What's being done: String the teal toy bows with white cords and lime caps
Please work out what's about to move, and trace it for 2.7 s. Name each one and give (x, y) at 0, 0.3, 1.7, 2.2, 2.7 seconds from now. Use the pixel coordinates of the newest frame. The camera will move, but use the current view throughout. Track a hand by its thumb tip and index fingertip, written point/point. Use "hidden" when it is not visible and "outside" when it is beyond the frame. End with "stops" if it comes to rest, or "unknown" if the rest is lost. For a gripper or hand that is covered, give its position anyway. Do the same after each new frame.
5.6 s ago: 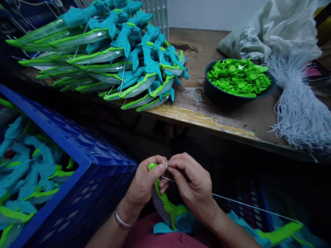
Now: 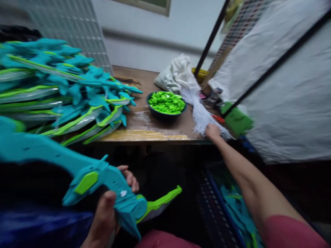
teal and lime toy bow: (78, 169) (111, 178) hidden hidden (109, 180)
white cord: hidden hidden (181, 166) (202, 171) (223, 151)
left hand: (112, 187)/(127, 168) (150, 182)/(149, 183) unknown
right hand: (205, 128)/(207, 129) (207, 124)/(209, 125) (193, 125)/(194, 126) (249, 124)/(248, 123) (217, 158)/(213, 155)

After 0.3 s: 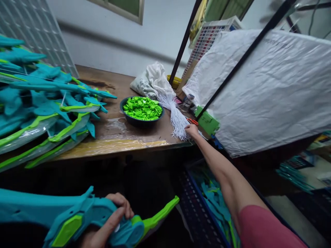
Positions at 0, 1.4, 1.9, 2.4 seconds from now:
teal and lime toy bow: (62, 217) hidden hidden (55, 223)
white cord: hidden (159, 176) (179, 178) (197, 154)
right hand: (182, 128)/(185, 129) (168, 132)/(169, 132) (214, 127)/(213, 126) (192, 161)/(188, 159)

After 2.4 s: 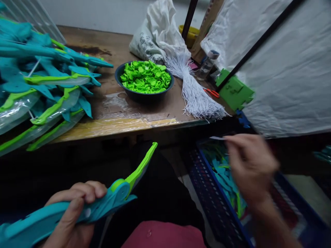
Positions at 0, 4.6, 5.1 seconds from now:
teal and lime toy bow: (31, 227) hidden outside
white cord: (220, 138) hidden outside

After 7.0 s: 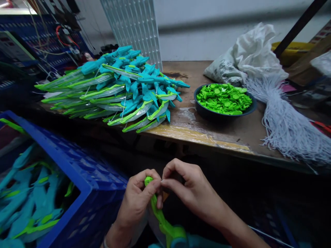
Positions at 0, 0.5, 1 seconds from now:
teal and lime toy bow: (194, 241) (177, 240) (179, 243)
white cord: (259, 232) (242, 224) (248, 230)

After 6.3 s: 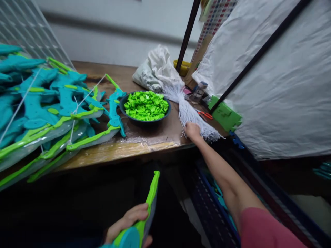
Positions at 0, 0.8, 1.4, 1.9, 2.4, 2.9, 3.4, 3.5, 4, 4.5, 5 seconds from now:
white cord: hidden (152, 207) (153, 210) (154, 205) (157, 221) (183, 202) (208, 212) (213, 213) (245, 192) (175, 197) (169, 202)
right hand: (187, 126)/(187, 127) (163, 236)/(160, 243) (161, 245)/outside (160, 243)/(157, 243) (159, 226)/(154, 227) (189, 175)/(184, 170) (235, 162)/(233, 156) (246, 166)/(244, 159) (223, 185)/(219, 183) (180, 197)/(178, 202) (171, 202)/(169, 204)

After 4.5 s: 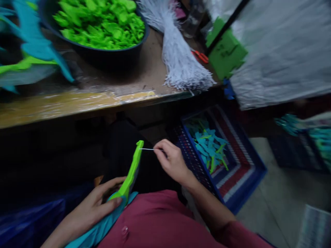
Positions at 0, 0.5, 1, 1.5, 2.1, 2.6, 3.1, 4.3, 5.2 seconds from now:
teal and lime toy bow: (101, 227) (118, 207) (88, 236) (87, 235) (93, 230) (104, 227) (110, 226) (154, 181) outside
white cord: (151, 149) (147, 154) (147, 145) (147, 143) (147, 142) (145, 143) (152, 145) (187, 166) (93, 226)
left hand: (124, 198)/(129, 179) (125, 195)/(130, 178) (128, 194)/(133, 177) (127, 194)/(133, 177) (126, 193)/(132, 176) (130, 193)/(134, 178) (141, 193)/(145, 176) (21, 161)/(42, 161) outside
right hand: (157, 149)/(154, 153) (149, 154)/(147, 156) (151, 144)/(149, 149) (149, 142)/(148, 147) (148, 141)/(146, 145) (146, 144)/(144, 140) (157, 145)/(155, 147) (211, 149)/(210, 151) outside

